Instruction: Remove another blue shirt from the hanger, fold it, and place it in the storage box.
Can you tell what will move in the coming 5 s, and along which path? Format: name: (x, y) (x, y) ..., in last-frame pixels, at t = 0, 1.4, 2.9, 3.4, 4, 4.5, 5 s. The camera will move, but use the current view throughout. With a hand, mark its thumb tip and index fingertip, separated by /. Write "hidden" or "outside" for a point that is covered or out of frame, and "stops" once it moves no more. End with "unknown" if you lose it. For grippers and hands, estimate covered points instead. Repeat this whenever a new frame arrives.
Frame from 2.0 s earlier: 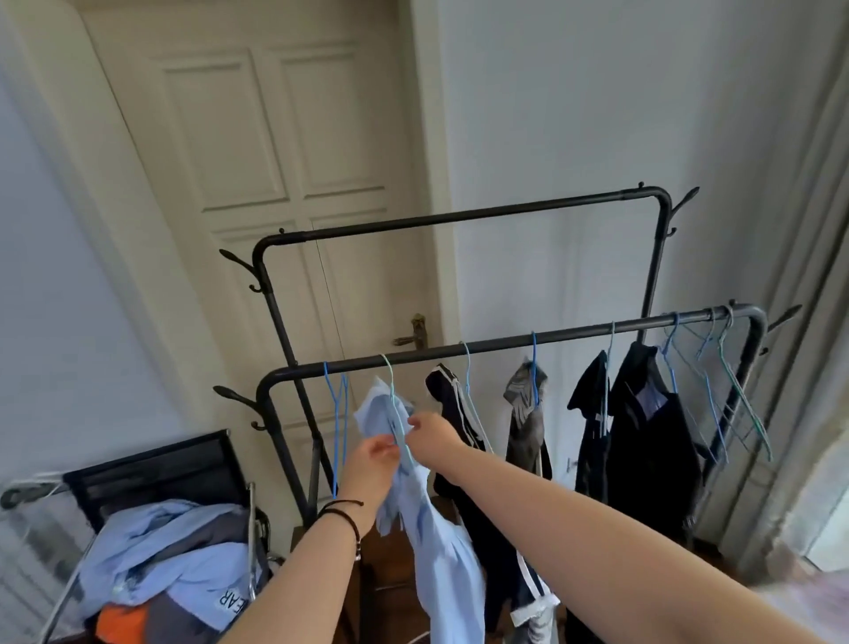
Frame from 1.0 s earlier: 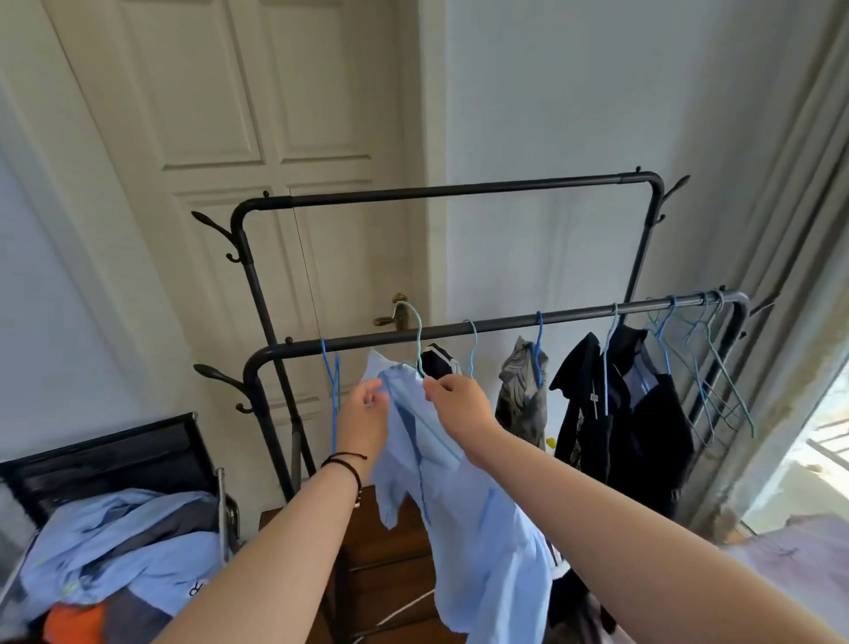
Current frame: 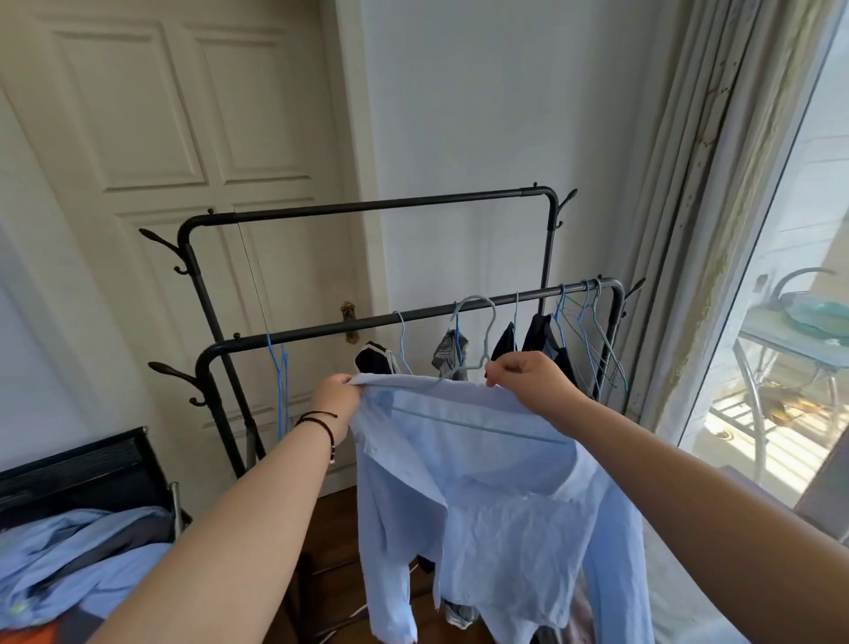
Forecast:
light blue collared shirt: (494, 502) (358, 511) (341, 525) (343, 532) (316, 513) (312, 503) (334, 499)
mint green wire hanger: (472, 392) (403, 373) (382, 391) (368, 399) (342, 393) (344, 396) (336, 386)
left hand: (357, 385)/(368, 387) (361, 386)/(340, 417) (330, 424)/(329, 429) (326, 432)/(323, 437) (295, 426)/(297, 428) (294, 422)/(296, 424) (312, 413)/(310, 411)
right hand: (487, 363)/(492, 388) (403, 344)/(414, 360) (375, 363)/(389, 376) (355, 372)/(345, 378) (336, 384)/(333, 384) (344, 401)/(340, 399) (357, 408)/(343, 394)

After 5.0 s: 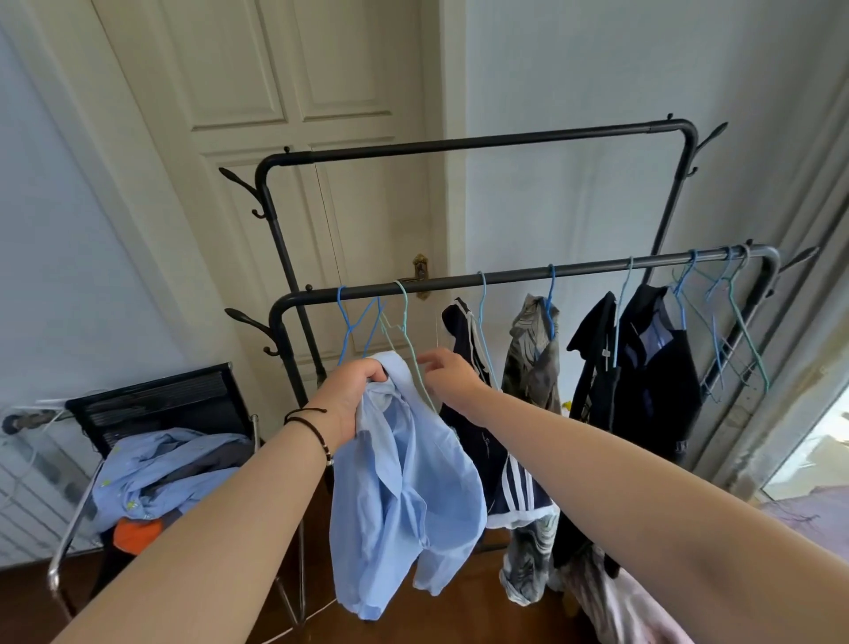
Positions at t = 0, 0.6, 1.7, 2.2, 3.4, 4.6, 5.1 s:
light blue collared shirt: (403, 481) (478, 540) outside outside (696, 558) (638, 502) (648, 528)
left hand: (385, 383)/(382, 380) (471, 388)/(449, 380) (745, 464)/(712, 473) (653, 481)/(642, 503) (655, 434)/(614, 432) (553, 386)/(532, 396) (542, 371)/(536, 394)
right hand: (433, 380)/(417, 361) (512, 450)/(530, 458) outside/(826, 483) outside (805, 376)/(762, 364) (781, 357)/(803, 386) (758, 412)/(786, 417)

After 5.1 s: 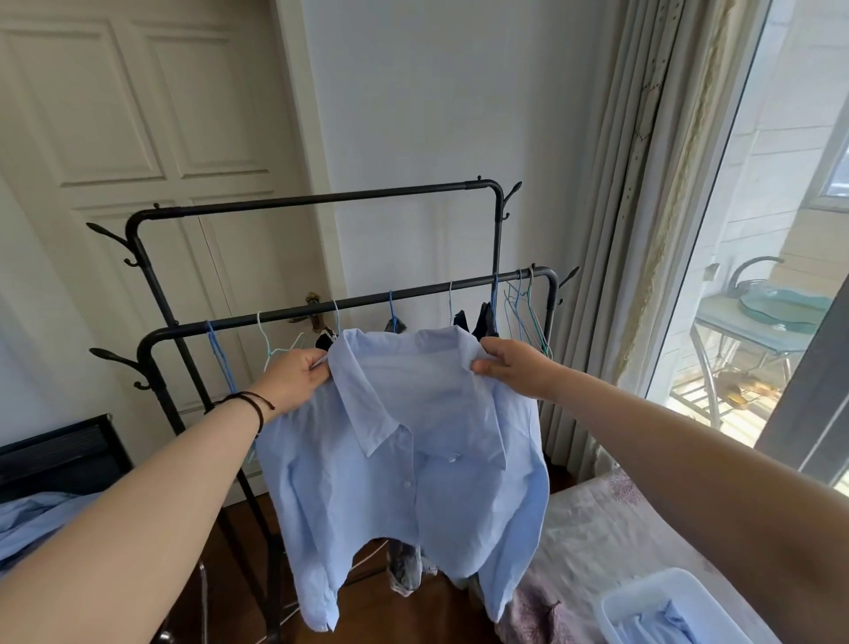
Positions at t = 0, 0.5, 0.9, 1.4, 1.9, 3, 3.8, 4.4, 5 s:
light blue collared shirt: (411, 458) (417, 456) (420, 468) (415, 475) (434, 459) (452, 386) (475, 406) (471, 404) (435, 400)
left hand: (337, 360)/(337, 379) (337, 361)/(320, 382) (373, 361)/(374, 372) (417, 361)/(434, 354) (433, 392)/(431, 359) (405, 298)/(399, 288) (451, 278)/(461, 279) (433, 267)/(447, 276) (423, 270)/(423, 275)
right hand: (470, 370)/(490, 371) (483, 367)/(514, 375) (451, 365)/(465, 381) (422, 375)/(431, 361) (435, 362)/(417, 350) (518, 321)/(508, 335) (501, 348)/(486, 349) (534, 330)/(487, 360) (499, 342)/(475, 359)

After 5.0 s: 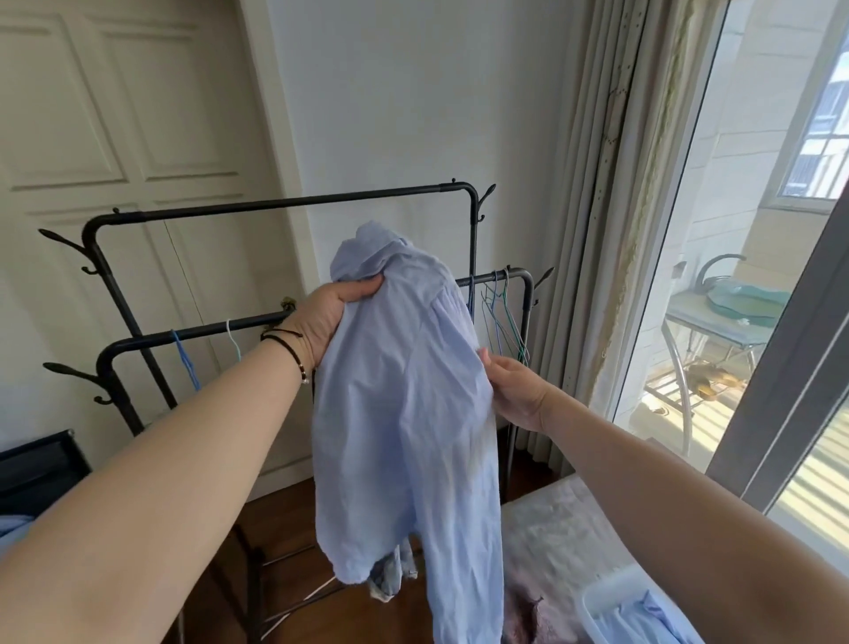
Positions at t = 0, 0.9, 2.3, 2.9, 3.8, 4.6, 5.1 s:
light blue collared shirt: (409, 412) (387, 390) (426, 444) (408, 422) (413, 443) (439, 414) (447, 421)
left hand: (391, 280)/(393, 284) (321, 311)/(323, 300) (389, 289)/(410, 294) (366, 277)/(380, 282) (382, 295)/(406, 315) (435, 431)/(442, 396) (429, 430)/(430, 388)
right hand: (472, 350)/(448, 367) (497, 349)/(490, 363) (447, 381)/(436, 375) (470, 335)/(410, 386) (445, 371)/(420, 366) (475, 344)/(448, 336) (476, 356)/(445, 351)

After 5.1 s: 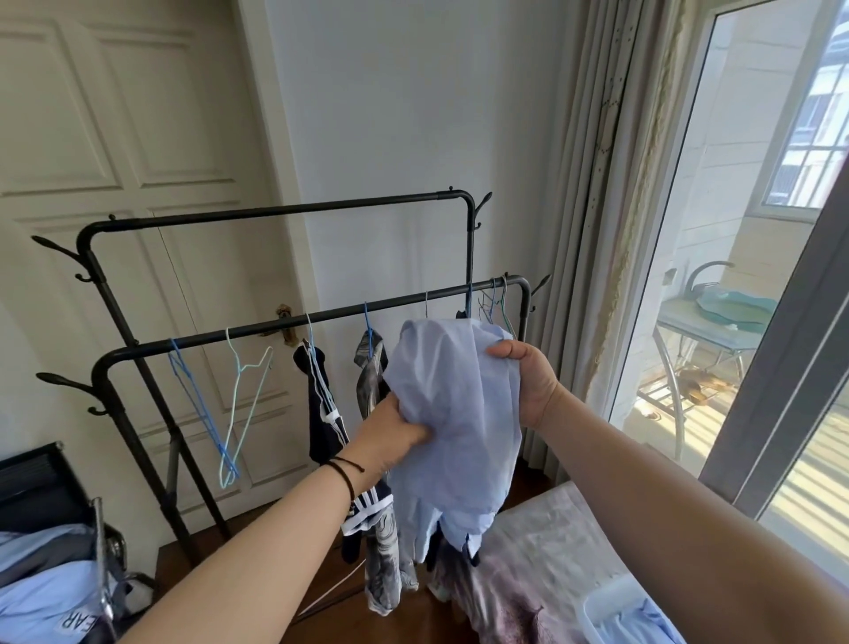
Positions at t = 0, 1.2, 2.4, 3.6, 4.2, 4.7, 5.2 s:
light blue collared shirt: (455, 425) (458, 443) (456, 432) (457, 412) (451, 414) (459, 435) (468, 446)
left hand: (438, 434)/(437, 392) (449, 429)/(436, 389) (427, 463)/(461, 424) (409, 370)/(445, 390) (445, 416)/(448, 399) (452, 432)/(458, 429) (444, 436)/(464, 428)
right hand: (483, 359)/(452, 355) (471, 378)/(442, 385) (461, 405)/(443, 404) (484, 389)/(463, 377) (479, 405)/(465, 390) (485, 383)/(500, 388) (489, 395)/(470, 412)

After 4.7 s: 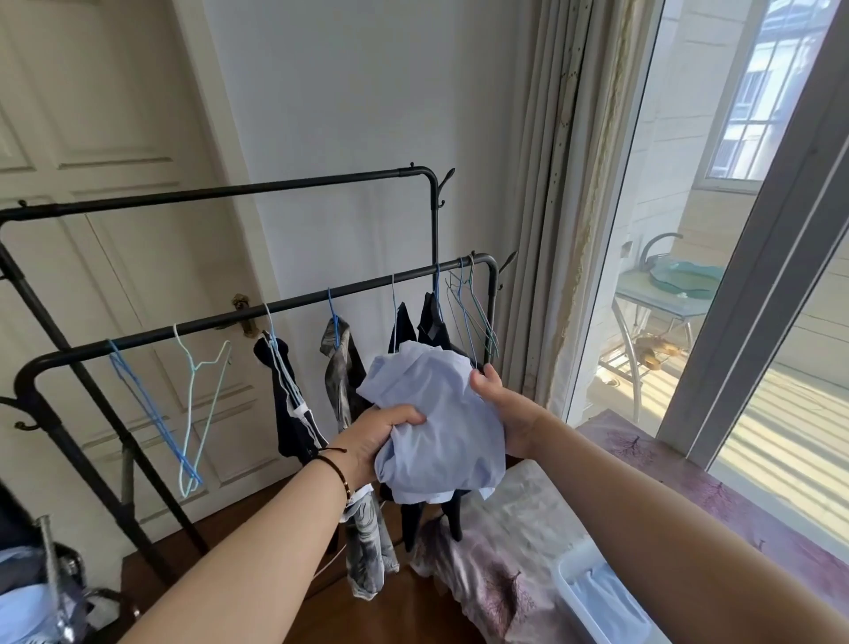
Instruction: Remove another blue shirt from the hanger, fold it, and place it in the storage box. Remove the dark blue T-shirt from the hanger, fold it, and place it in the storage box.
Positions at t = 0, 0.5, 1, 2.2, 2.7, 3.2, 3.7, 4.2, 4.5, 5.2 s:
light blue collared shirt: (436, 422) (443, 433) (492, 430) (722, 549) (687, 637) outside outside outside outside (734, 632)
left hand: (429, 421)/(434, 416) (421, 426)/(441, 415) (461, 439)/(477, 443) (701, 549)/(691, 540) (673, 633)/(646, 613) outside outside outside outside (685, 526)/(682, 508)
right hand: (460, 369)/(475, 372) (465, 380)/(446, 398) (529, 390)/(512, 395) (770, 538)/(731, 537) (726, 623)/(694, 625) outside outside outside outside (685, 521)/(678, 521)

